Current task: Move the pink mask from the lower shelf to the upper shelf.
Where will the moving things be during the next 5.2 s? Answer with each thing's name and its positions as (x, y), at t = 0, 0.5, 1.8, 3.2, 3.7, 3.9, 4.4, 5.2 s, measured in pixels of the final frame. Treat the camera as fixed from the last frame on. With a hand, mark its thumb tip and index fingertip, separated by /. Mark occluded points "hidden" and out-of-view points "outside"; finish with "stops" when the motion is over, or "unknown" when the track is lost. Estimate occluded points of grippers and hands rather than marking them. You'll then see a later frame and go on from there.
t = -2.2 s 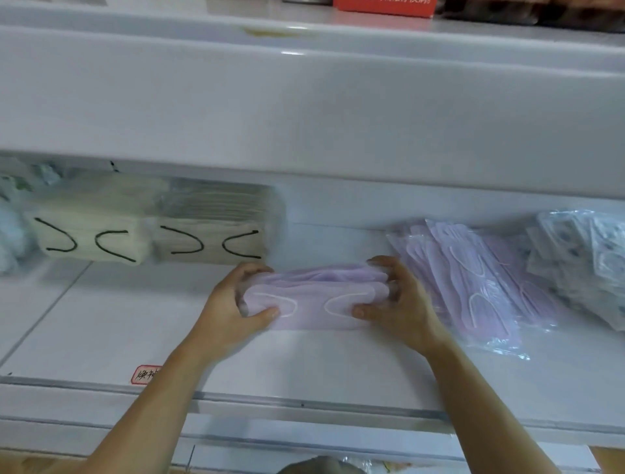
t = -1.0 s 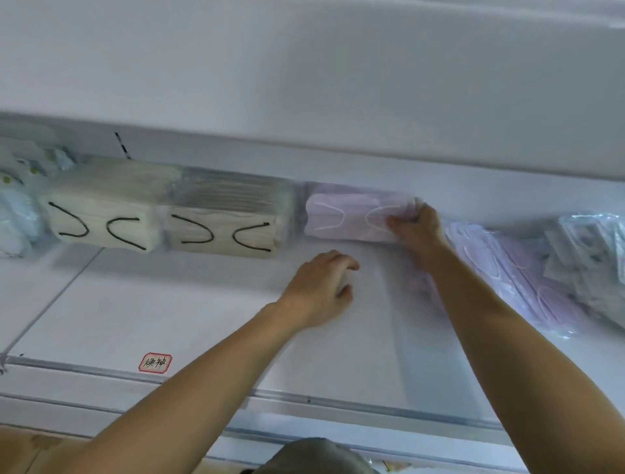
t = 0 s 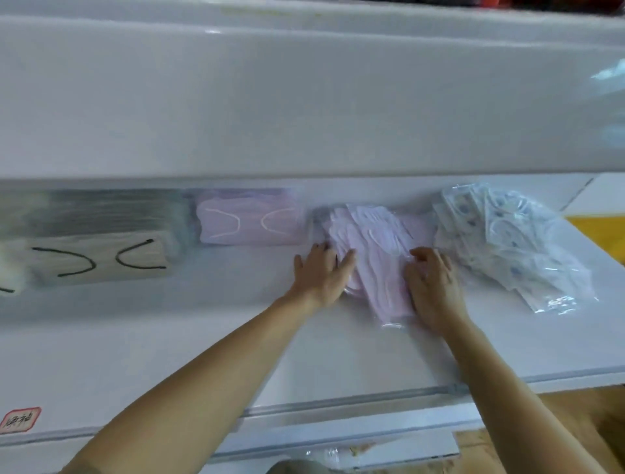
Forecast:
stack of wrapped pink masks: (374, 259) (381, 253) (347, 269) (227, 291) (277, 302) (299, 299) (275, 249) (240, 302)
left hand: (355, 254)/(342, 272) (356, 250)/(363, 246) (343, 286)/(342, 277) (204, 310)/(208, 297) (271, 305)/(269, 301) (300, 317)/(294, 294) (241, 272)/(231, 209) (232, 318)/(236, 294)
right hand: (410, 267)/(409, 259) (410, 264)/(406, 257) (366, 309)/(372, 268) (349, 284)/(352, 277) (326, 310)/(332, 267) (347, 296)/(344, 262) (314, 284)/(324, 247) (343, 288)/(331, 261)

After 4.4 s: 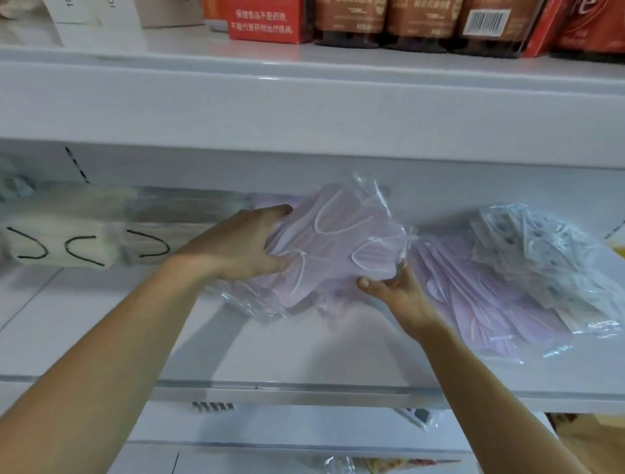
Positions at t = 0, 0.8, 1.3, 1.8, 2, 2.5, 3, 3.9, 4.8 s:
stack of wrapped pink masks: (327, 244) (290, 290) (291, 287) (287, 270) (312, 239) (328, 282) (334, 274) (346, 292) (321, 280)
left hand: (299, 260)/(292, 208) (281, 304)/(285, 284) (284, 301)/(281, 283) (274, 285)/(276, 259) (283, 244)/(293, 206) (298, 280)/(314, 243) (305, 285)/(306, 231) (318, 301)/(341, 261) (278, 313)/(270, 277)
right hand: (356, 280)/(365, 250) (380, 288)/(371, 263) (355, 293)/(349, 267) (348, 283)/(358, 255) (352, 287)/(371, 248) (366, 303)/(366, 284) (367, 295)/(367, 281) (366, 305)/(362, 270) (369, 295)/(372, 255)

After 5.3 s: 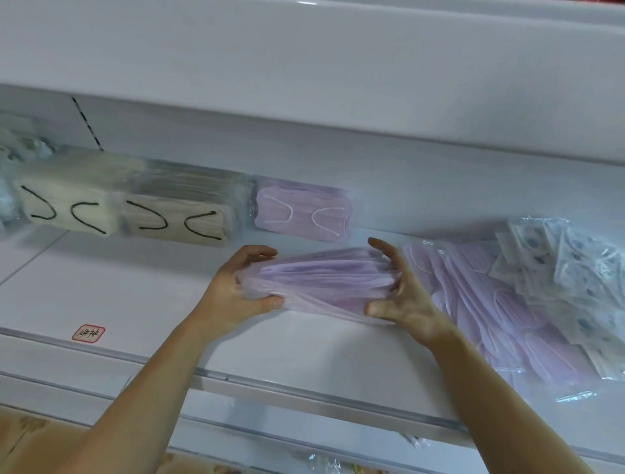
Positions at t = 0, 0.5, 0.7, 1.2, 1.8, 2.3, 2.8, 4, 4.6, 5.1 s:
stack of wrapped pink masks: (320, 283) (312, 280) (314, 280) (309, 271) (324, 235) (301, 226) (295, 225) (302, 229) stops
stack of wrapped pink masks: (488, 308) (488, 308) (488, 308) (488, 308) (488, 308) (488, 308) (488, 308) (475, 299) (455, 299) (397, 317)
left hand: (281, 300)/(273, 257) (272, 292)/(272, 252) (269, 294)/(270, 251) (269, 283)/(267, 257) (273, 276)/(278, 262) (275, 267)/(281, 250) (277, 268)/(279, 257) (471, 263)/(455, 266) (466, 303)/(436, 272) (415, 323)/(394, 284)
right hand: (360, 311)/(366, 247) (345, 298)/(358, 265) (360, 298)/(364, 264) (345, 294)/(354, 264) (358, 252)/(365, 239) (346, 215)/(367, 209) (359, 203)/(359, 201) (514, 330)/(502, 321) (523, 349)/(508, 317) (480, 316)/(469, 306)

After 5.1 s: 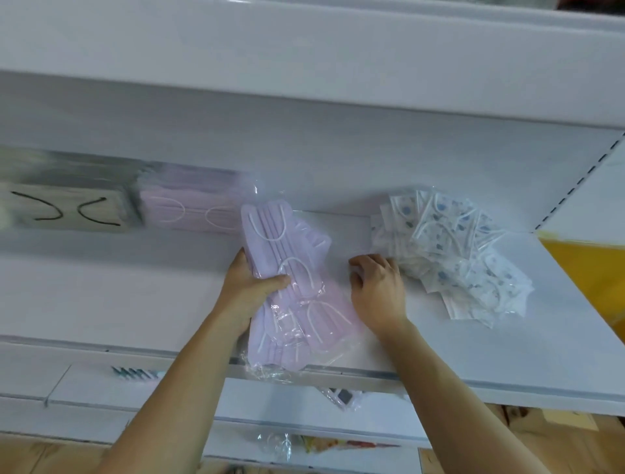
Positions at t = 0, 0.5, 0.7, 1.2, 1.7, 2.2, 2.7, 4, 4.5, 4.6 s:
stack of wrapped pink masks: (285, 283) (290, 278) (289, 282) (275, 231) (250, 220) (181, 230) (170, 234) (178, 248) (177, 237) (180, 230)
left hand: (292, 285)/(276, 252) (280, 267)/(270, 252) (281, 255)/(273, 251) (279, 262)/(274, 240) (193, 254)/(175, 224) (142, 259)/(108, 199) (134, 265)/(119, 205) (141, 266)/(147, 229) (149, 254)/(135, 219) (144, 253)/(130, 214)
right hand: (359, 276)/(353, 269) (339, 285)/(323, 285) (323, 299)/(308, 294) (297, 275)/(310, 248) (289, 244)/(287, 239) (218, 247)/(213, 245) (217, 251)/(210, 235) (223, 259)/(239, 229) (223, 252)/(243, 217) (230, 252)/(250, 210)

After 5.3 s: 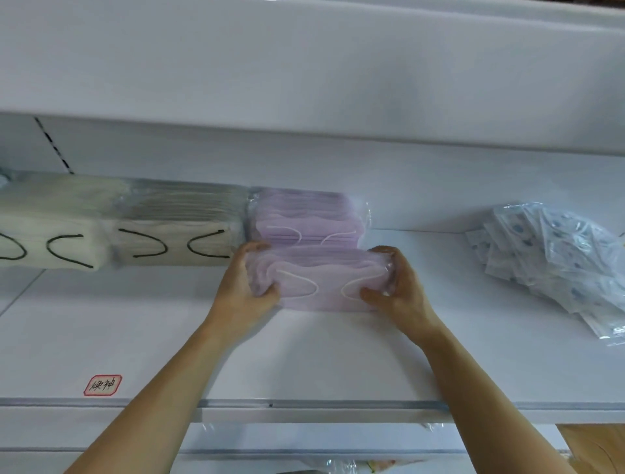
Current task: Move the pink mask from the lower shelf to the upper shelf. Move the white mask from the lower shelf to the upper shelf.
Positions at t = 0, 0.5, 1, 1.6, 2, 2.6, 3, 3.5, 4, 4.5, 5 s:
stack of wrapped pink masks: (320, 280) (321, 283) (325, 257) (312, 251) (309, 250) (307, 250) (290, 251) stops
stack of white patterned masks: (555, 239) (555, 239) (555, 239) (555, 239) (555, 239) (555, 239) (555, 239) (555, 239) (562, 239) (557, 237) (484, 244)
left hand: (278, 288)/(270, 249) (274, 295)/(273, 259) (265, 259)/(250, 225) (274, 299)/(277, 283) (275, 298)/(276, 287) (276, 301)/(277, 291) (309, 317)/(312, 295) (488, 347)/(465, 309) (565, 230)/(558, 241) (588, 254)/(558, 241) (523, 263)/(508, 257)
right hand: (361, 293)/(370, 255) (371, 293)/(375, 262) (362, 268)/(369, 251) (350, 251)/(375, 222) (377, 212)/(356, 218) (390, 213)/(372, 224) (405, 293)/(400, 268) (606, 268)/(610, 251) outside/(603, 259) outside/(620, 253) outside/(614, 252)

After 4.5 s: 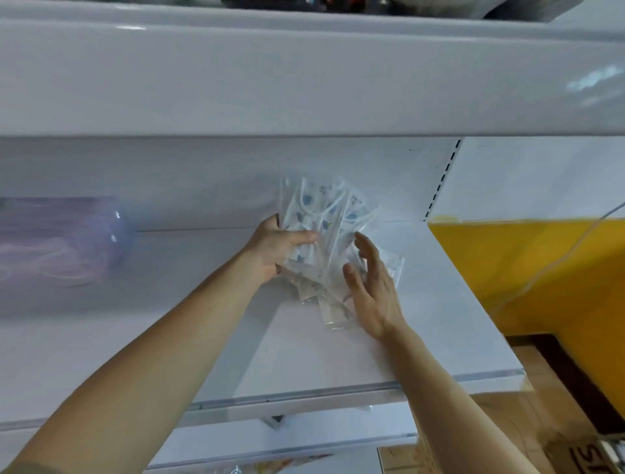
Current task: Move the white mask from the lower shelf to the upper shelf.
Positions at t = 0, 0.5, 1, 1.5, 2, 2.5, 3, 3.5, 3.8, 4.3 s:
stack of white patterned masks: (320, 223) (220, 238) (156, 252) (135, 287) (126, 299) (133, 297) (141, 295) (139, 293) (146, 288) (177, 221)
left hand: (320, 239)/(310, 227) (217, 255)/(233, 249) (140, 273)/(146, 246) (86, 304)/(76, 239) (57, 275)/(62, 253) (71, 279)/(70, 244) (96, 315)/(102, 276) (95, 313)/(94, 284) (113, 303)/(93, 267) (123, 320)/(134, 309)
right hand: (349, 264)/(356, 235) (277, 263)/(298, 236) (180, 270)/(198, 232) (176, 298)/(182, 245) (159, 308)/(163, 288) (165, 302)/(175, 280) (177, 311)/(182, 279) (181, 312)/(184, 276) (185, 297)/(193, 275) (207, 229)/(206, 217)

